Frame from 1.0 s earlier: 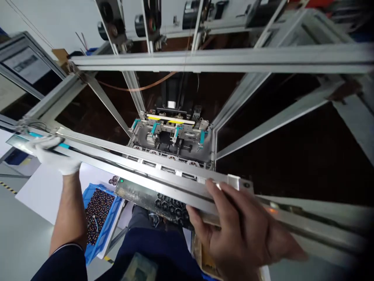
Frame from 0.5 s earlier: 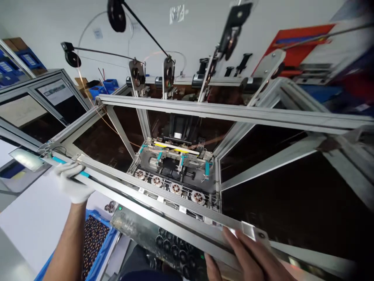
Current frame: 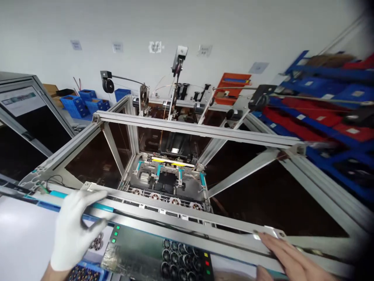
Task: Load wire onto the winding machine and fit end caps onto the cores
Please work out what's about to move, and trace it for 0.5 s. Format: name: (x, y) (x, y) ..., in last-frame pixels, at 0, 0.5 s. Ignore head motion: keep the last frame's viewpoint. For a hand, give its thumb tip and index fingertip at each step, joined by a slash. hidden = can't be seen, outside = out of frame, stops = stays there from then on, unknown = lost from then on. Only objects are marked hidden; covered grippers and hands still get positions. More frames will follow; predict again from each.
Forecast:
left hand: (100, 214)/(105, 196) (144, 104)/(167, 135)
right hand: (257, 254)/(264, 230) (257, 259)/(260, 239)

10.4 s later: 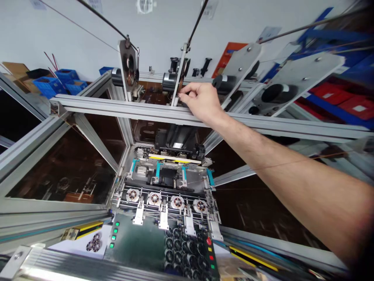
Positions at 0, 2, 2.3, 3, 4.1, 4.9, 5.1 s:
thin copper wire: (179, 95) (187, 80) (190, 72) (197, 98) (251, 103) hidden hidden
right hand: (181, 96)/(180, 96) (185, 79)/(188, 85) (183, 71)/(187, 76) (194, 99)/(197, 105) (304, 103)/(276, 124) unknown

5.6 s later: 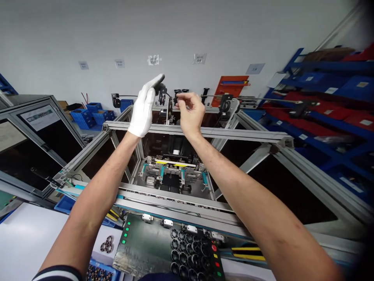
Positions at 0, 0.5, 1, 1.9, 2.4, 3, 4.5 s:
tension arm with black pulley: (167, 95) (160, 103) (161, 104) (165, 103) (164, 104) (169, 89) (164, 98)
thin copper wire: (176, 96) (172, 95) (167, 99) (168, 104) (166, 102) stops
right hand: (179, 97)/(176, 97) (176, 96)/(171, 95) (170, 99)/(165, 99) (164, 104)/(165, 102) (163, 102)/(167, 100) (165, 100)/(171, 96) (164, 101)/(163, 100)

